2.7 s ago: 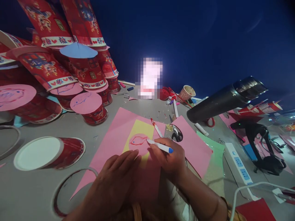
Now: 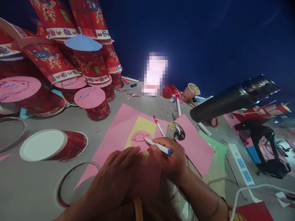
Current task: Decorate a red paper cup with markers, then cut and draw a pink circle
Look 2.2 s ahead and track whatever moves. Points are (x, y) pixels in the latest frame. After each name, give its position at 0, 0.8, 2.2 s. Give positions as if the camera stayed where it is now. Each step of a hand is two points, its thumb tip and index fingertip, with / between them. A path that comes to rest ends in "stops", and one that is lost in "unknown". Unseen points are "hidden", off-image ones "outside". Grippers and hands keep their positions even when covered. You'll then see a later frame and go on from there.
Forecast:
white marker with blue end: (158, 145) (164, 139) (167, 135)
left hand: (128, 170)/(143, 157) (129, 168)/(143, 159) (137, 156)/(129, 136)
right hand: (153, 145)/(150, 145) (158, 137)/(152, 133) (155, 143)/(158, 133)

